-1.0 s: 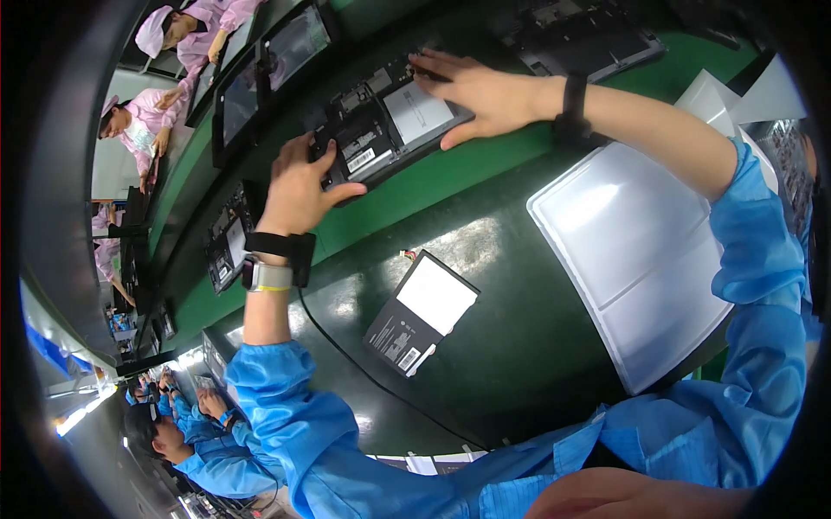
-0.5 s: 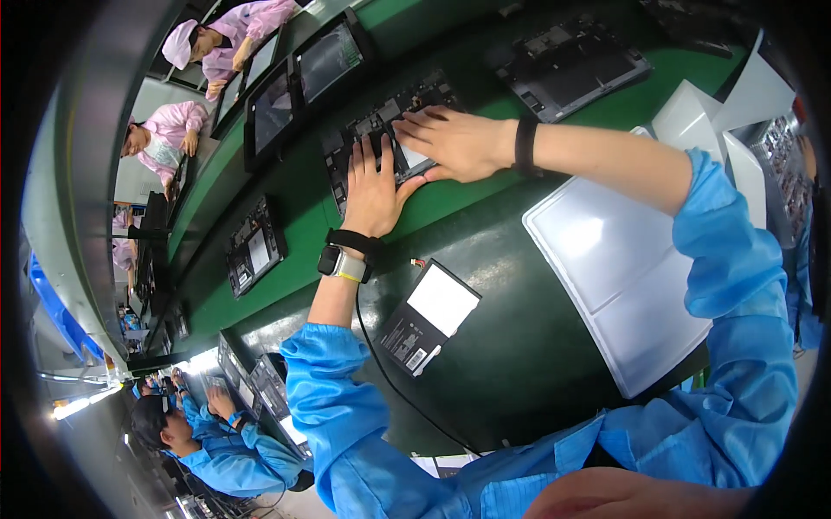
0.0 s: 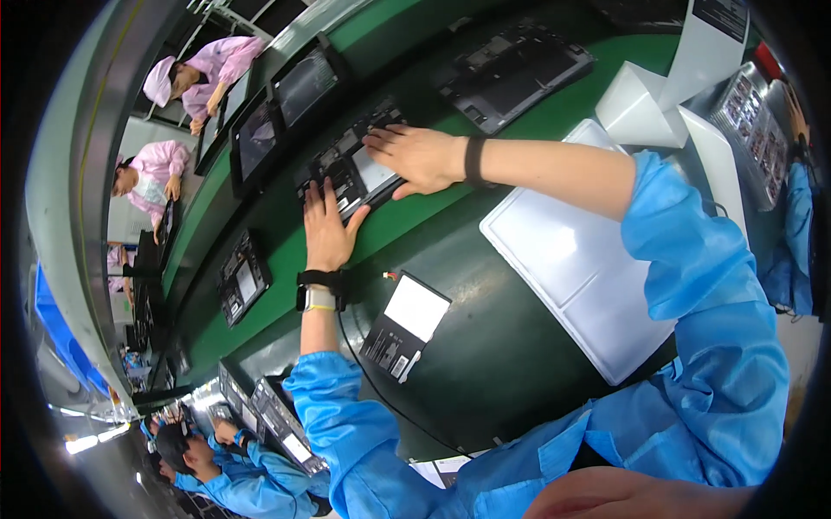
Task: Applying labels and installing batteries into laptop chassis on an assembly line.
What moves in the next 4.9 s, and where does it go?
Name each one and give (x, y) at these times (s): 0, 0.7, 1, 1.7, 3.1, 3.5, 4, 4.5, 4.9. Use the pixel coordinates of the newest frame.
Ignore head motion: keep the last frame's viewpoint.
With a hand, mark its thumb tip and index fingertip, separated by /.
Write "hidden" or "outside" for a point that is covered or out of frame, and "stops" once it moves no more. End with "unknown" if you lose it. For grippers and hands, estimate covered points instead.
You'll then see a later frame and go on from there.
flat black battery with white label: (406, 326) (409, 321) (504, 316) (627, 255) (609, 261) (635, 269) (667, 280) (689, 284) (617, 220)
tan adhesive backing strip: hidden hidden hidden hidden (665, 227) (671, 269) (791, 265) hidden hidden
tan adhesive backing strip: hidden hidden hidden hidden (626, 286) (662, 292) (788, 273) hidden hidden
left hand: (366, 206)/(324, 177) (419, 324)/(373, 299) (499, 298)/(479, 276) (603, 229)/(580, 191) (572, 236)/(576, 154) (603, 251)/(590, 163) (605, 241)/(661, 172) (681, 285)/(683, 202) (587, 232)/(592, 145)
right hand: (397, 193)/(370, 145) (541, 258)/(513, 217) (593, 278)/(575, 248) (654, 244)/(643, 224) (676, 234)/(677, 221) (657, 319)/(666, 311) (783, 294)/(787, 292) (747, 315)/(743, 312) (639, 170)/(633, 153)

